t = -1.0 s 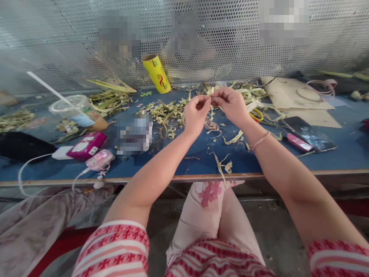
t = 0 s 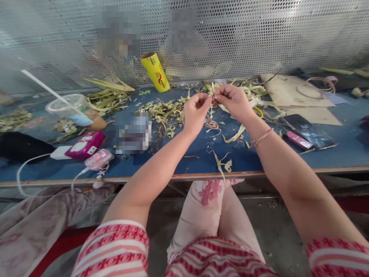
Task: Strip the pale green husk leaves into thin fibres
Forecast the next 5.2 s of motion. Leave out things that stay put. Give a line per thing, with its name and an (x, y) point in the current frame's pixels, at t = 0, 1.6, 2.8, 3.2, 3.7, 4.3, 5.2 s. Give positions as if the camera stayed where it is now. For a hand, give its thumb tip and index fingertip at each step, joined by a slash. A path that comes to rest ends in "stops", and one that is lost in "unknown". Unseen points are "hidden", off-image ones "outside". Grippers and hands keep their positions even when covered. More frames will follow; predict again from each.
pale green husk strip: (212, 94) (211, 103) (209, 99) stops
left hand: (212, 95)/(211, 99) (140, 121)/(138, 122) (211, 96)/(207, 102) (212, 98)/(208, 104) (213, 99)/(208, 106) (207, 103)/(206, 107) (207, 98)/(205, 104)
right hand: (210, 96)/(214, 98) (208, 105)/(214, 104) (207, 101)/(211, 102) (208, 104)/(211, 104) (208, 103)/(211, 103) (204, 103)/(211, 104) (208, 99)/(214, 101)

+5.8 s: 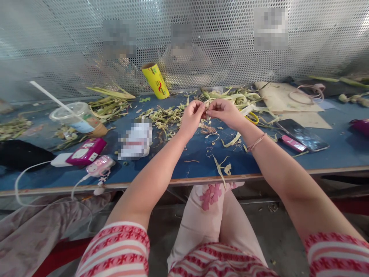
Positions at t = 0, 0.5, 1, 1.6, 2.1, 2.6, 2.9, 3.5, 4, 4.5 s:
left hand: (207, 100)/(204, 108) (208, 102)/(204, 109) (205, 101)/(202, 108) (201, 98)/(200, 104) (200, 97)/(199, 104) (209, 112)/(205, 109) (212, 112)/(208, 111) (210, 112)/(204, 110) stops
right hand: (203, 113)/(210, 111) (204, 107)/(210, 110) (209, 102)/(214, 104) (208, 108)/(213, 107) (207, 108)/(211, 110) (209, 106)/(210, 107) (209, 104)/(214, 109) (209, 102)/(219, 110) (210, 108)/(212, 111) (211, 110)/(209, 112)

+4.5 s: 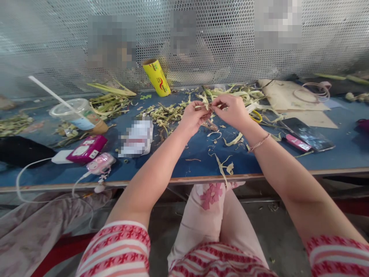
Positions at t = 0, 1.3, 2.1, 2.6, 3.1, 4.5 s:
left hand: (210, 110)/(202, 105) (211, 105)/(202, 92) (209, 108)/(209, 107) (210, 112)/(211, 110) (210, 109)/(208, 107) (210, 106)/(209, 107)

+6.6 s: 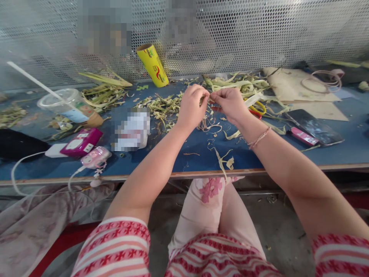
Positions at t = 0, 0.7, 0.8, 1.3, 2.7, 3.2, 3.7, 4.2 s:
left hand: (206, 96)/(208, 99) (207, 96)/(209, 100) (205, 97)/(209, 101) (204, 95)/(205, 99) (213, 96)/(208, 92) (213, 94)/(207, 95) stops
right hand: (205, 93)/(209, 96) (206, 96)/(208, 99) (206, 96)/(208, 99) (208, 92)/(209, 98) (207, 88)/(208, 95) (210, 88)/(209, 91) (210, 86)/(209, 91) (208, 89)/(206, 91)

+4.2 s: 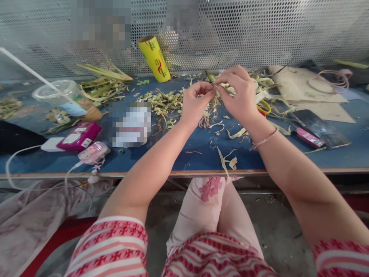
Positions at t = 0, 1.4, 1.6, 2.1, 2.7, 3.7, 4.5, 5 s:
left hand: (216, 89)/(214, 90) (213, 91)/(213, 90) (217, 95)/(215, 92) (215, 99)/(215, 99) (213, 90)/(212, 97) (212, 90)/(210, 91) (210, 85)/(206, 90) (213, 91)/(213, 93)
right hand: (213, 85)/(211, 87) (213, 92)/(214, 87) (215, 90)/(217, 88) (214, 87)/(216, 85) (219, 80)/(218, 83) (208, 94)/(213, 98) (212, 93)/(214, 97) (215, 93)/(214, 95)

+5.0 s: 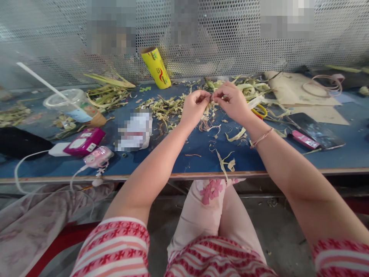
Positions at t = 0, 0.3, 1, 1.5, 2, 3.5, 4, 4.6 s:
right hand: (212, 98)/(212, 100) (212, 98)/(212, 99) (213, 96)/(213, 98) (211, 94)/(213, 95) (212, 95)/(215, 89) (209, 97)/(210, 97) (211, 95)/(212, 100) (208, 93)/(207, 98)

